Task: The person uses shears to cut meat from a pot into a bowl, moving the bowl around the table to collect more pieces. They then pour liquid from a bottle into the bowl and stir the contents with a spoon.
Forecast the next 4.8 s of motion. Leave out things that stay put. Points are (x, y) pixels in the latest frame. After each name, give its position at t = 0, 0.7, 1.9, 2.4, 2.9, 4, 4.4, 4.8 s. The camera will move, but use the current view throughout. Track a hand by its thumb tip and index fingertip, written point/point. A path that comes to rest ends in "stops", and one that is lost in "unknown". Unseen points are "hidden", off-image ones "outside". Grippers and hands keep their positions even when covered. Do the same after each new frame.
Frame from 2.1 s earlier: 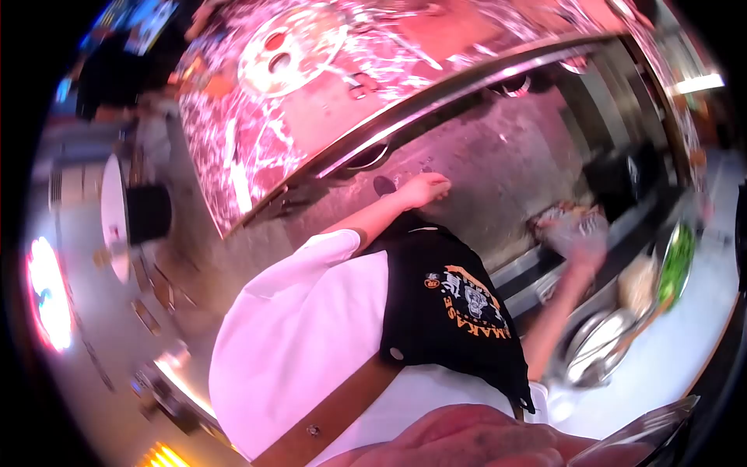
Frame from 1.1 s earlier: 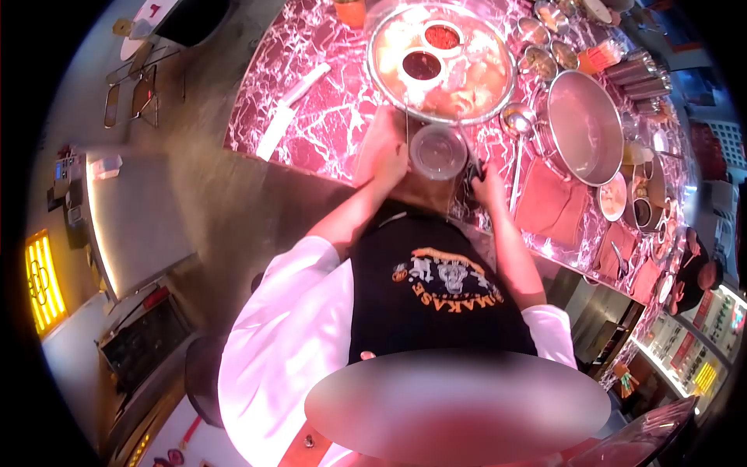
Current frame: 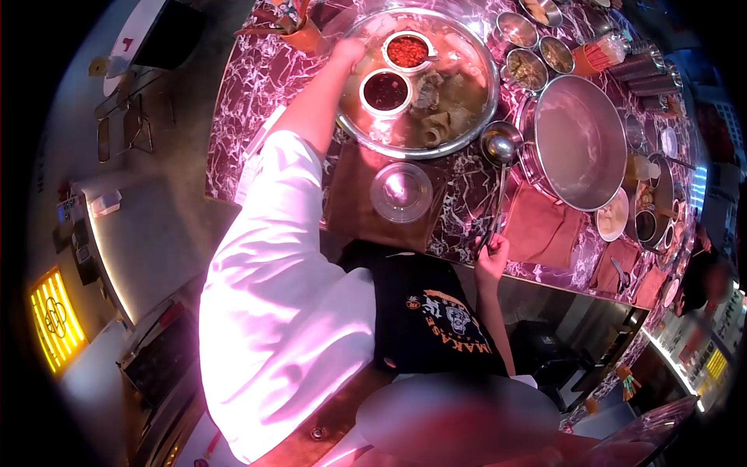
black-handled kitchen shears: (495, 219) (452, 201) (421, 249) (424, 247) (417, 250) (440, 259) (442, 262) (472, 305)
thin bamboo skewer: (347, 129) (351, 123) (365, 208) (370, 207) (358, 213) (363, 194) (360, 200) hidden
pale chunk of stewed food: (362, 80) (371, 95) (389, 201) (393, 199) hidden hidden hidden hidden
left hand: (361, 50)/(362, 54) (340, 144)/(347, 140) (353, 217)/(358, 212) (360, 218)/(366, 216) (342, 224)/(345, 225) (343, 204)/(347, 207) (343, 214)/(345, 219) (343, 193)/(342, 197)
right hand: (480, 238)/(490, 238) (463, 238)/(479, 204) (436, 278)/(447, 248) (442, 276)/(451, 249) (440, 275)/(443, 247) (434, 280)/(450, 260) (432, 279)/(450, 262) (452, 310)/(471, 299)

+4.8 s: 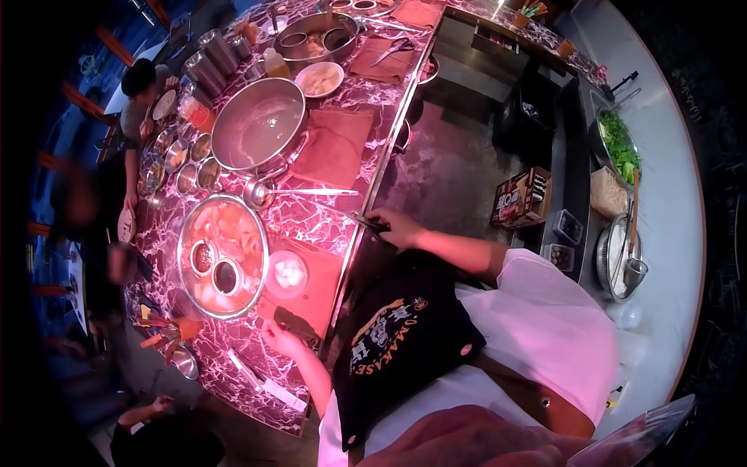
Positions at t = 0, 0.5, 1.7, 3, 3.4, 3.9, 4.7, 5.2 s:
black-handled kitchen shears: (360, 218) (429, 177) (439, 175) (275, 255) (299, 217) (295, 221) (269, 232) (298, 262)
thin bamboo skewer: hidden hidden hidden (273, 332) hidden hidden (281, 321) (292, 322)
pale chunk of stewed food: hidden hidden hidden (217, 315) (210, 309) (204, 303) (254, 312) (272, 307)
left hand: (269, 320)/(274, 321) (345, 264)/(346, 267) (412, 278)/(411, 282) (289, 340)/(288, 337) (212, 299)/(213, 295) (217, 293)/(212, 288) (297, 333)/(293, 328) (307, 333)/(305, 327)
right hand: (378, 236)/(368, 217) (446, 193)/(436, 180) (462, 190)/(452, 177) (293, 258)/(280, 249) (313, 231)/(302, 215) (312, 237)/(302, 220) (302, 223)/(279, 224) (324, 247)/(295, 247)

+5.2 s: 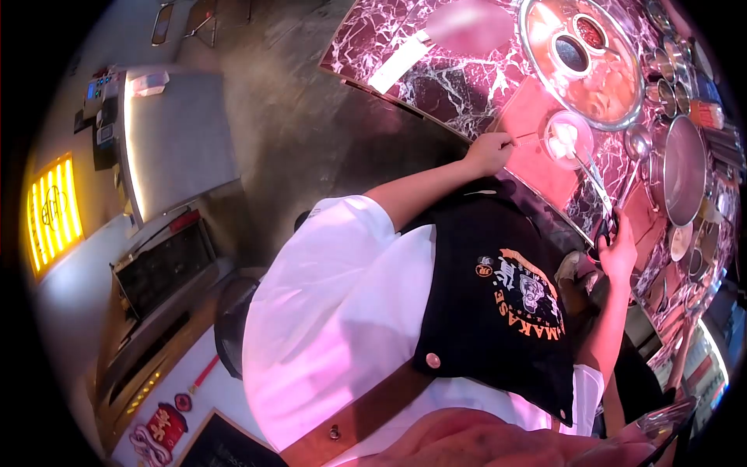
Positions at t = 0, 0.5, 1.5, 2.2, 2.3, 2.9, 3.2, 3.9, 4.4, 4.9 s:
black-handled kitchen shears: (601, 196) (591, 194) (591, 190) (586, 185) (581, 173) (614, 197) (681, 279) (704, 248) (701, 244) (702, 236)
thin bamboo skewer: (528, 134) (525, 130) (540, 120) (541, 137) (543, 136) hidden hidden hidden hidden hidden
left hand: (510, 148)/(514, 145) (505, 144)/(511, 142) (531, 117)/(532, 118) (526, 141)/(533, 141) (527, 140)/(534, 140) (527, 124)/(527, 126) (531, 115)/(527, 126) (504, 131)/(508, 131) (512, 131)/(508, 131) (505, 128)/(502, 132)
right hand: (606, 237)/(619, 208) (590, 232)/(609, 203) (589, 228)/(606, 206) (580, 221)/(598, 201) (579, 207)/(593, 187) (616, 230)/(621, 218) (677, 279)/(686, 277) (704, 252)/(702, 254) (701, 251)/(700, 249) (700, 249)/(701, 242)

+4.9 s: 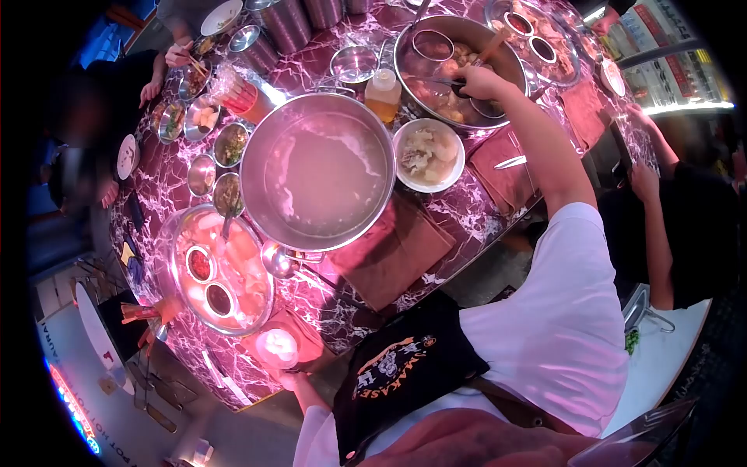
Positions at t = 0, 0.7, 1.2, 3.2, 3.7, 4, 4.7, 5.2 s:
black-handled kitchen shears: (446, 82) (440, 95) (451, 100) hidden (443, 91) (442, 93) (444, 86) (462, 84)
right hand: (465, 91)/(456, 82) (456, 106)/(453, 97) (458, 114)/(452, 101) unknown

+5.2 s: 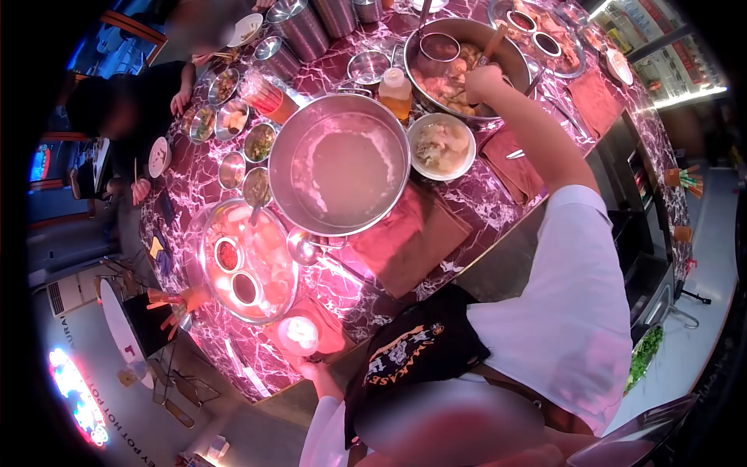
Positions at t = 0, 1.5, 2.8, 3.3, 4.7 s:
black-handled kitchen shears: (467, 79) (494, 180) (323, 363) (317, 367) (282, 308)
thin bamboo skewer: hidden hidden (302, 348) (294, 346) (266, 347)
left hand: (297, 352)/(301, 349) (284, 364)/(284, 359) (300, 354)/(302, 347) (294, 353)/(293, 345) (270, 361)/(271, 356)
right hand: (477, 95)/(478, 90) (487, 195)/(488, 169) (345, 377)/(332, 359) (339, 382)/(328, 365) (294, 313)/(284, 301)

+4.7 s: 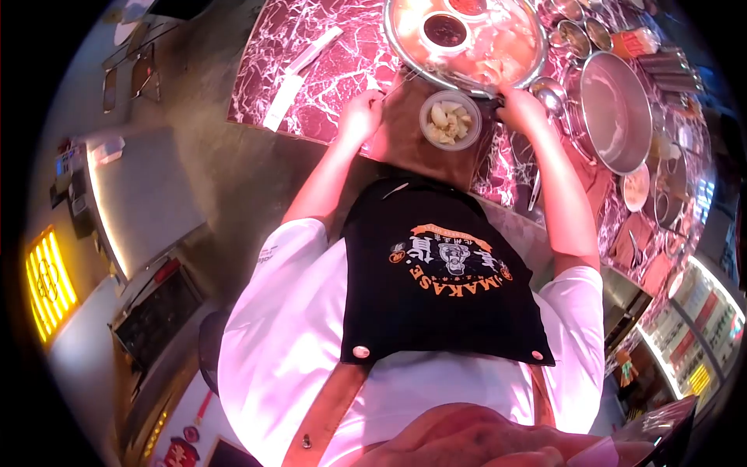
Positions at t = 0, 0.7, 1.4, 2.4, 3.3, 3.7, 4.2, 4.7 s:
black-handled kitchen shears: (488, 92) (477, 84) (464, 78) (488, 96) (511, 98) (519, 120) (504, 93) (530, 131)
thin bamboo skewer: (397, 86) hidden hidden (424, 74) (469, 61) (467, 65) (463, 70) hidden
left hand: (379, 101)/(381, 99) (375, 66)/(377, 62) (366, 71)/(371, 67) (410, 84)/(414, 84) (450, 68)/(454, 67) (453, 85)/(457, 83) (445, 75)/(449, 74) (417, 85)/(423, 79)
right hand: (499, 111)/(497, 93) (486, 97)/(485, 77) (481, 101)/(478, 77) (496, 117)/(497, 101) (513, 124)/(525, 109) (514, 127)/(518, 110) (506, 118)/(520, 101) (528, 159)/(541, 133)

